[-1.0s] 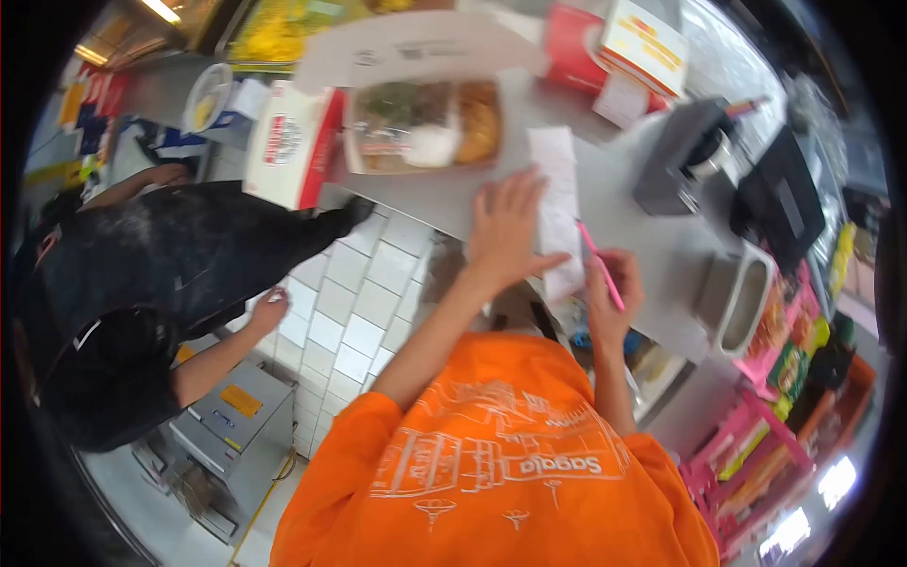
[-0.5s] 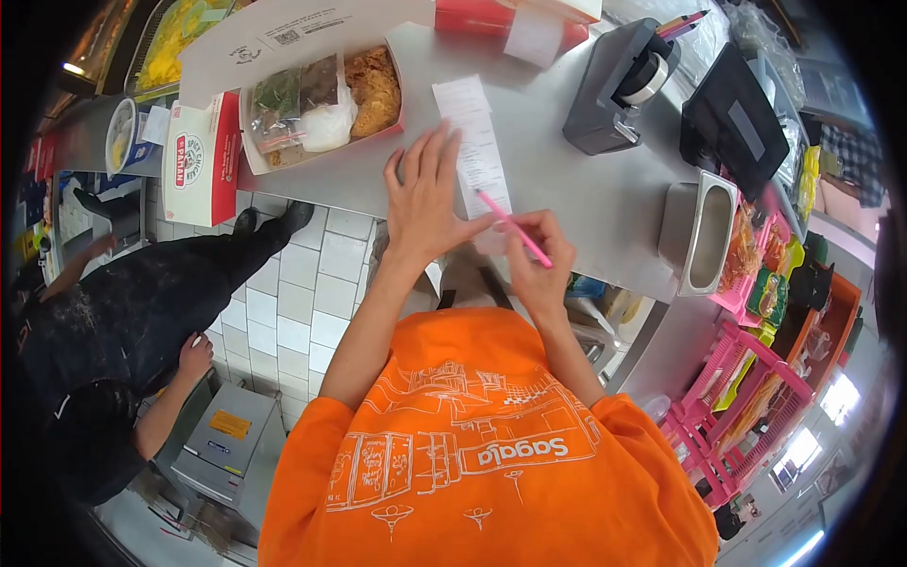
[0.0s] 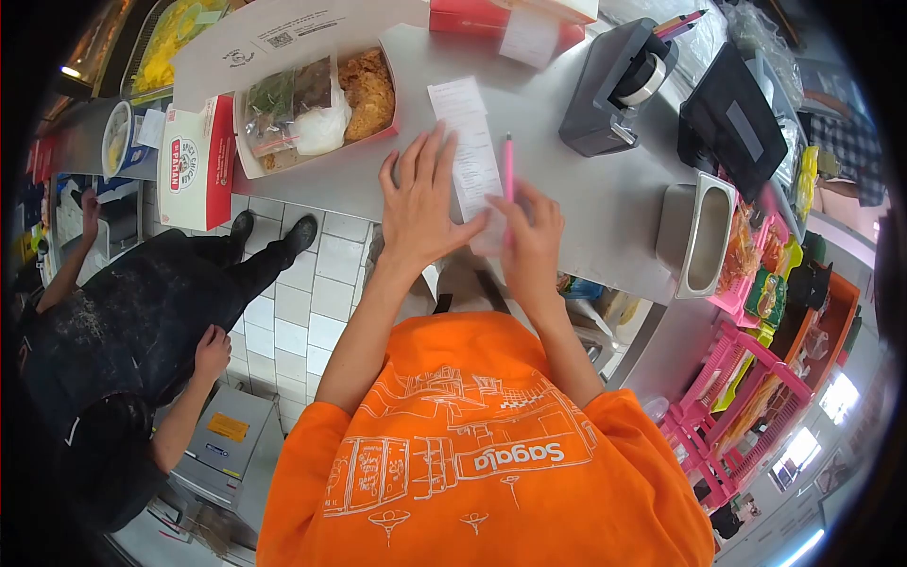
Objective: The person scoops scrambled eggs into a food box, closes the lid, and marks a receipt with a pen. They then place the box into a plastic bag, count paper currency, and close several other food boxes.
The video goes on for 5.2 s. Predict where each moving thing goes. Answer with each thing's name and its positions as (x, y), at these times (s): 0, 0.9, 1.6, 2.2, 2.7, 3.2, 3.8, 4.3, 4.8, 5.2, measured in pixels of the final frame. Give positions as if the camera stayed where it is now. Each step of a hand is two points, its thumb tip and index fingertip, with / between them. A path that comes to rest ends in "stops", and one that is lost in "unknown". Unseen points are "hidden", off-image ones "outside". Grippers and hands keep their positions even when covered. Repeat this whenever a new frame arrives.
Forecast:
red cardboard food box: (312, 102) (304, 104) (311, 103) (345, 117) (338, 122) (346, 117) (337, 127) (336, 123) stops
left hand: (483, 214)/(454, 138) (229, 109)/(231, 87) (210, 99)/(209, 89) (226, 121)/(220, 85) (245, 141)/(252, 128) (234, 135)/(261, 116) (303, 193)/(288, 108) (301, 185)/(308, 123) (295, 196)/(299, 131) (303, 189)/(301, 131)
right hand: (513, 228)/(505, 203) (338, 79)/(319, 67) (387, 14)/(398, 6) (422, 56)/(422, 36) (415, 99)/(411, 82) (416, 127)/(407, 84) (360, 162)/(356, 90) (362, 174)/(327, 113) (371, 153)/(343, 114) (387, 146)/(343, 115)

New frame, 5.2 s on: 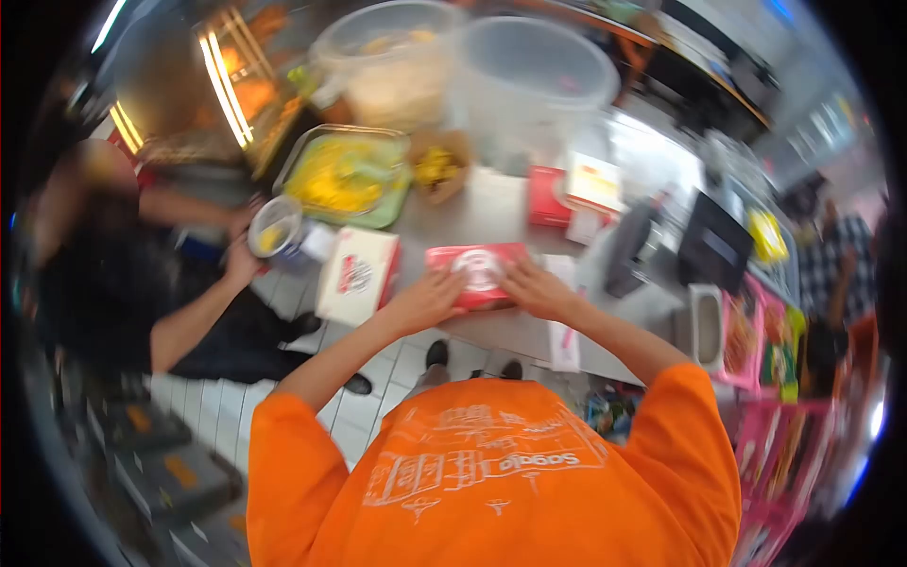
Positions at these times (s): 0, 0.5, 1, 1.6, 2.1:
left hand: (461, 314)/(467, 277) (460, 321)/(475, 291) (465, 318)/(477, 286) (459, 311)/(472, 284) (471, 313)/(486, 281)
right hand: (514, 294)/(493, 271) (506, 311)/(494, 282) (680, 242)/(679, 236) (647, 264)/(641, 264) (638, 291)/(636, 290)

